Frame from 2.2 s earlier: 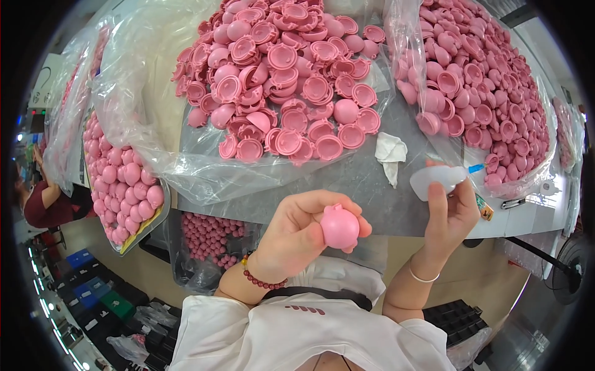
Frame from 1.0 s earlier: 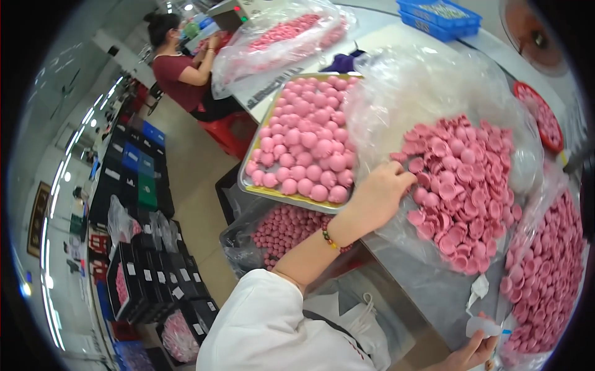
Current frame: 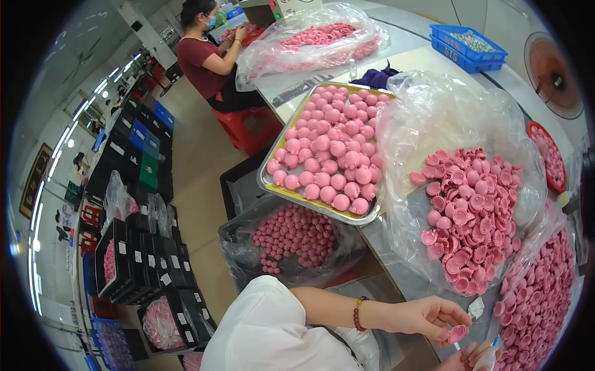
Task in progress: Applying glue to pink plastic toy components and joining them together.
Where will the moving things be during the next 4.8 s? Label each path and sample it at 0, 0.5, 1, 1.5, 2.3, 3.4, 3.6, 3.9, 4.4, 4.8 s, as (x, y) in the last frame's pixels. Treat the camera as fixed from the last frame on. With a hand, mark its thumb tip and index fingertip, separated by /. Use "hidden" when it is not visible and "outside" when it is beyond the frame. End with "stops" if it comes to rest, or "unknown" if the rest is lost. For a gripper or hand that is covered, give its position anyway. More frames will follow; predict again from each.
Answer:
glue bottle with blue nozzle: (486, 359) hidden hidden hidden hidden hidden hidden hidden hidden outside
pink toy half shell: (457, 333) (454, 323) hidden hidden hidden hidden hidden hidden (457, 335) (449, 317)
left hand: (447, 338)/(469, 324) (446, 333)/(468, 319) (429, 323)/(456, 301) (431, 325)/(458, 305) (427, 326)/(454, 307) (443, 328)/(467, 310) (442, 328)/(467, 309) unknown
right hand: (488, 365)/(475, 369) (494, 353)/(489, 343) (448, 305)/(499, 319) (443, 336)/(487, 363) (474, 321)/(496, 303) (494, 323)/(490, 314) (479, 328)/(486, 315) (489, 329)/(495, 315) (490, 356)/(491, 346) outside/(478, 360)

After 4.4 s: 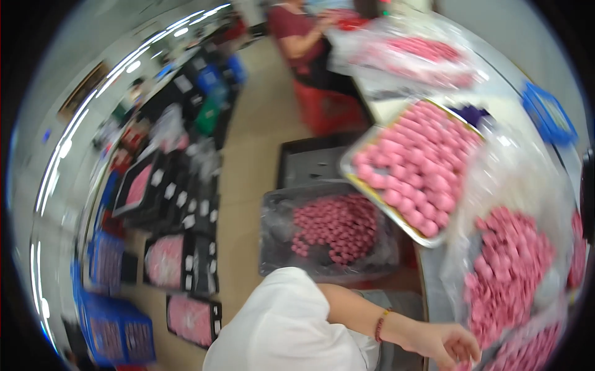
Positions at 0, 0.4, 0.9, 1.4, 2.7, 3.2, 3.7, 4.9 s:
glue bottle with blue nozzle: hidden outside outside outside (478, 366) stops
pink toy half shell: (463, 366) (460, 349) (451, 361) (450, 363) (445, 363) (449, 365) (454, 360) (438, 370)
left hand: outside/(476, 358) (450, 356)/(467, 335) (438, 367)/(459, 349) (435, 370)/(459, 354) (440, 354)/(458, 352) (447, 362)/(459, 353) (442, 368)/(461, 348) outside/(449, 364)
right hand: outside outside outside outside (465, 370)/(481, 370) outside outside outside

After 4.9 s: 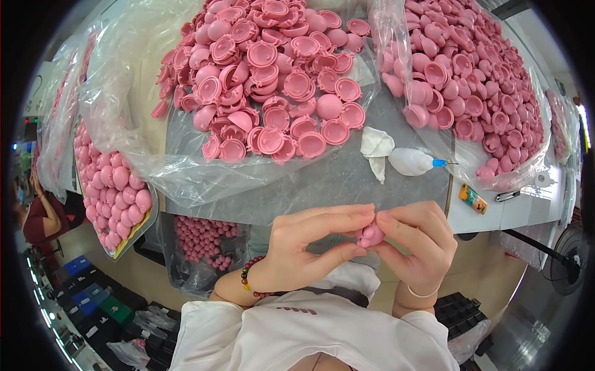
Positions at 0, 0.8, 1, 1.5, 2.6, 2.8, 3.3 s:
glue bottle with blue nozzle: (413, 162) (410, 162) (433, 180) (424, 185) (428, 193) (444, 202) (409, 228)
pink toy half shell: (365, 235) (351, 254) (329, 233) (329, 263) hidden hidden hidden
pink toy shell with ears: (373, 234) (352, 251) (329, 231) (329, 262) hidden hidden hidden
pink toy half shell: hidden hidden hidden hidden (227, 151) (185, 150) (326, 221)
left hand: (356, 252)/(365, 216) (354, 284)/(358, 230) (298, 253)/(349, 208) (322, 294)/(333, 248) (217, 148)/(210, 139) (186, 143)/(177, 138) (328, 242)/(326, 225)
right hand: (369, 245)/(381, 220) (404, 178)/(424, 153) (418, 185)/(429, 165) (415, 192)/(420, 170) (420, 200)/(425, 176) (436, 210)/(437, 183) (421, 251)/(394, 205)

